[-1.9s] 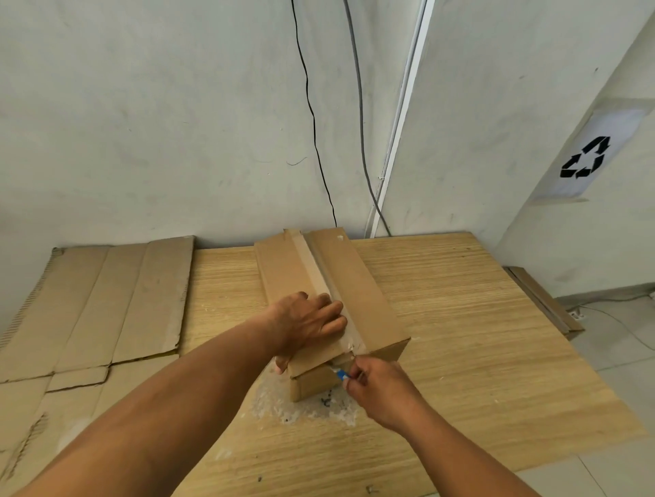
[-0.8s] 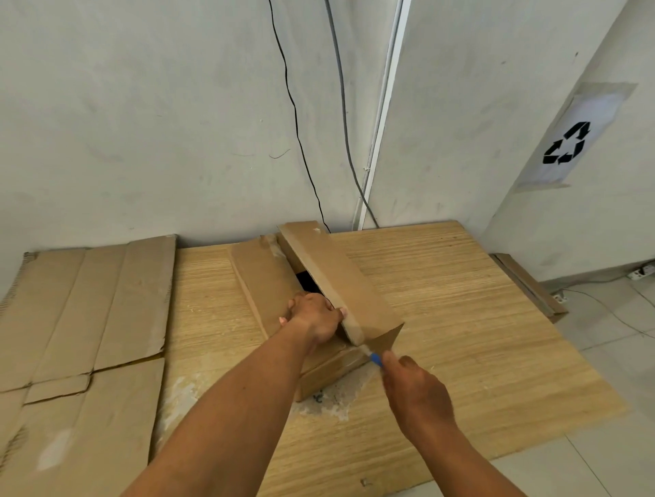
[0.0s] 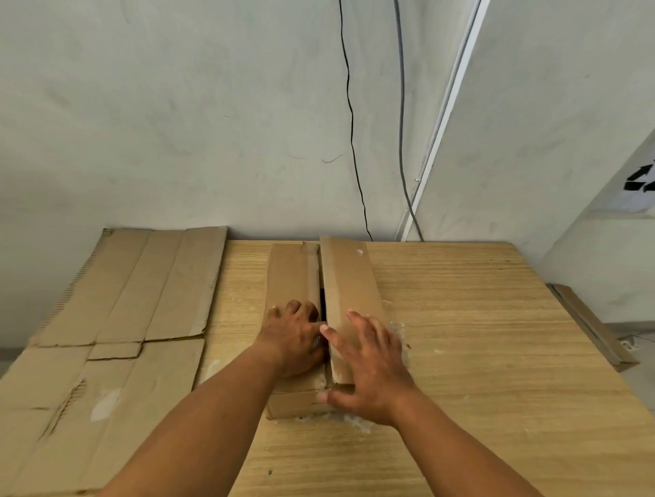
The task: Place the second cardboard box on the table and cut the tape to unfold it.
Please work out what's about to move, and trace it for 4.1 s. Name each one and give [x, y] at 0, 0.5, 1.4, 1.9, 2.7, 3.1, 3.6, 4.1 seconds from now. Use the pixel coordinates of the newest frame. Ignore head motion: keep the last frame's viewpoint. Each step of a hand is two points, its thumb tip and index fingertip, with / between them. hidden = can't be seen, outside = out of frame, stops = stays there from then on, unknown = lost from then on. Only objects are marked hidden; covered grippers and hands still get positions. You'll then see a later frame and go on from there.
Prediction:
brown cardboard box with yellow printed inside: [323, 320] [341, 323] [329, 337] [332, 346] [330, 325] [302, 302] [304, 304] [314, 315]
blue-handled knife: [428, 411] [438, 428] stops
left hand: [328, 346]/[327, 325] [345, 305]/[324, 312] [300, 324]/[264, 301] [274, 380]/[277, 324] [241, 319]/[200, 328] [281, 212]/[302, 234] [258, 275]/[253, 307] [308, 238]/[300, 218]
right hand: [320, 387]/[325, 321] [395, 338]/[414, 338] [363, 411]/[350, 371] [321, 338]/[327, 303] [293, 287]/[300, 254] [289, 182]/[269, 210] [317, 208]/[301, 226] [292, 208]/[299, 227]

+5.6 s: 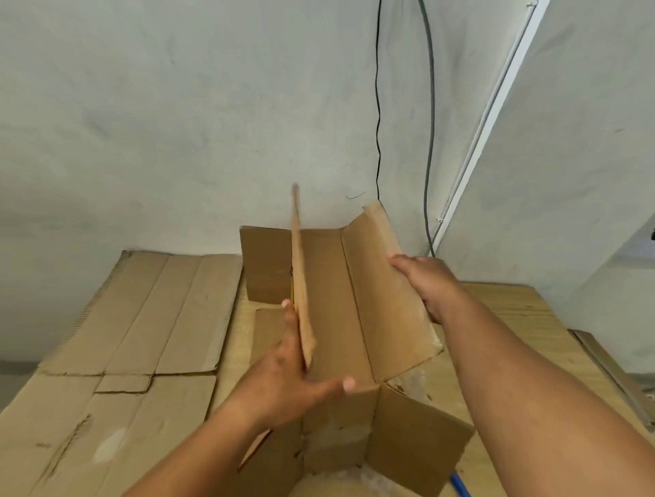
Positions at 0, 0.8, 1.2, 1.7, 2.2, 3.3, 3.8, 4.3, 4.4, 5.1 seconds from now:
brown cardboard box with yellow printed inside: [343, 343] [329, 342] [315, 356] [316, 356] [320, 371] [118, 339] [112, 361] [104, 363] [102, 365] [102, 369]
left hand: [358, 374]/[294, 301] [283, 322]/[239, 290] [283, 377]/[267, 341] [286, 381]/[242, 343] [260, 356]/[233, 359] [69, 297]/[47, 312] [80, 335]/[56, 344] [66, 368]/[44, 357] [68, 372]/[41, 345] [290, 369]/[283, 363]
right hand: [388, 249]/[391, 270] [358, 338]/[375, 330] [345, 353]/[359, 349] [350, 367]/[382, 347] [380, 345]/[386, 350] [237, 318]/[245, 328] [216, 348]/[238, 345] [187, 362]/[228, 340] [186, 362]/[228, 337] [319, 387]/[324, 389]

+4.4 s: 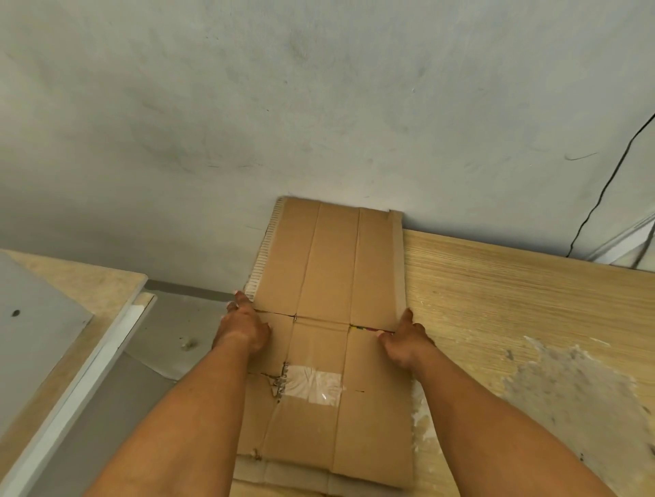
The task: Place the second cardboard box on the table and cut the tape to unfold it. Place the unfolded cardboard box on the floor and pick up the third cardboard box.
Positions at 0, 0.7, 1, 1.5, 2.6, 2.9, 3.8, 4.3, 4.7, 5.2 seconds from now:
brown cardboard box with yellow printed inside: [322, 330] [376, 329] stops
left hand: [266, 323]/[235, 291] [549, 373]/[521, 359] outside outside outside outside outside outside outside outside
right hand: [379, 330]/[410, 308] [598, 404]/[585, 401] outside outside outside outside outside outside outside outside

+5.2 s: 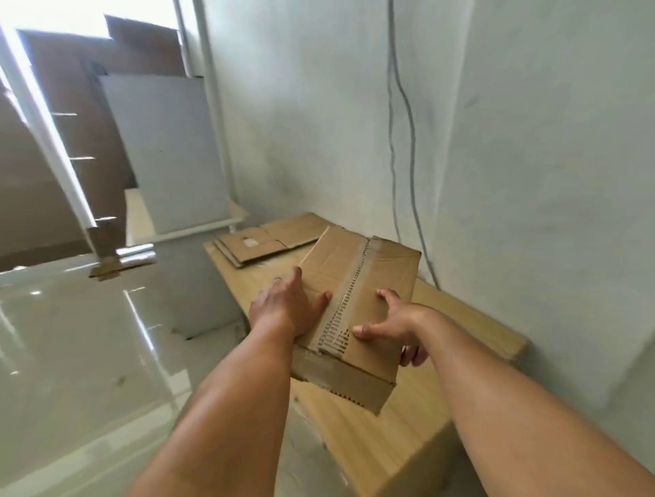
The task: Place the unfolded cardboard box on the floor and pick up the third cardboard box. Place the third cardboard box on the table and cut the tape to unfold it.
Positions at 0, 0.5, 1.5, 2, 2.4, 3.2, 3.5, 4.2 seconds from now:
brown cardboard box with torn taped seam: [351, 305] [263, 274] [322, 257] [325, 261] [322, 246] [304, 240] [299, 237] [298, 250]
left hand: [332, 290]/[302, 276] [244, 288]/[233, 261] [298, 257]/[306, 243] [312, 260]/[314, 249] [315, 234]/[317, 247] [295, 219]/[303, 235] [294, 217]/[306, 210] [284, 236]/[289, 241]
right hand: [351, 333]/[378, 286] [260, 290]/[288, 253] [308, 264]/[342, 256] [308, 263]/[331, 278] [322, 236]/[327, 243] [300, 223]/[320, 225] [296, 217]/[312, 222] [288, 242]/[303, 243]

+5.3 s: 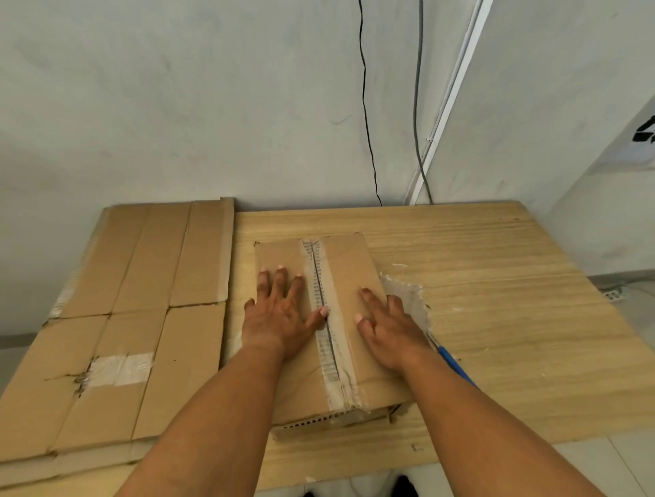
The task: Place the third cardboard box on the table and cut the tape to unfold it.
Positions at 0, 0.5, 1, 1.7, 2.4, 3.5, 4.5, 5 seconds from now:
blue-handled knife: [453, 365] [436, 333] [417, 300] [319, 248] [311, 252] hidden [375, 442] [364, 424]
left hand: [326, 305]/[298, 270] [326, 295]/[299, 275] [322, 287]/[296, 271] [300, 270]/[297, 237] [301, 271]/[300, 237] [294, 260]/[298, 244] [320, 439]/[322, 346] [321, 448]/[344, 351]
right hand: [356, 314]/[364, 285] [428, 329]/[436, 328] [414, 281]/[411, 282] [325, 253]/[318, 240] [323, 257]/[319, 253] [361, 384]/[361, 385] [376, 440]/[363, 403] [389, 447]/[372, 404]

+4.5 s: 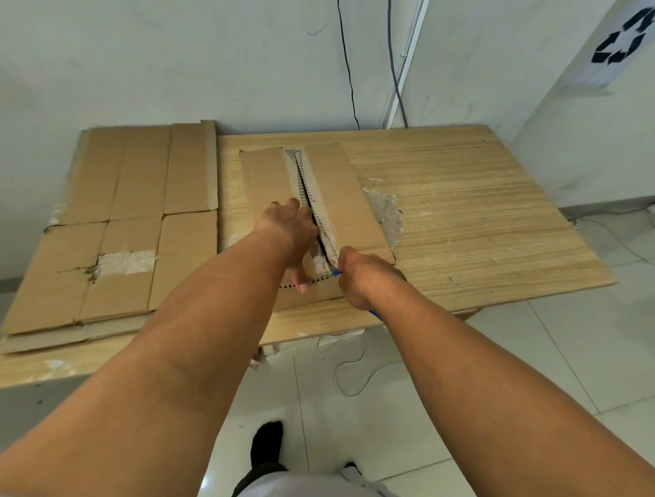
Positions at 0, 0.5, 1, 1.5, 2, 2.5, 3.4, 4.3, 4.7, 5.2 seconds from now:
brown cardboard box with torn taped seam: [312, 217] [312, 217] [312, 218] [311, 218] [315, 216] [314, 216] [317, 225] [348, 225] stops
blue-handled knife: [353, 287] [345, 277] [352, 306] [397, 302] [357, 294] [354, 286] [418, 250] [415, 283] [402, 309] [449, 319]
left hand: [309, 293]/[307, 232] [310, 296]/[326, 232] [304, 294]/[321, 227] [332, 275]/[304, 252] [347, 245]/[333, 257] [347, 245]/[335, 254] [367, 294]/[322, 226] [318, 242]/[370, 228] [331, 239]/[365, 227] [309, 282]/[346, 242]
right hand: [354, 287]/[343, 266] [365, 292]/[350, 269] [346, 286]/[336, 286] [383, 280]/[381, 294] [353, 295]/[360, 296] [355, 288]/[356, 284] [403, 243]/[402, 245] [388, 261]/[399, 259] [379, 277]/[384, 289] [429, 274]/[426, 291]

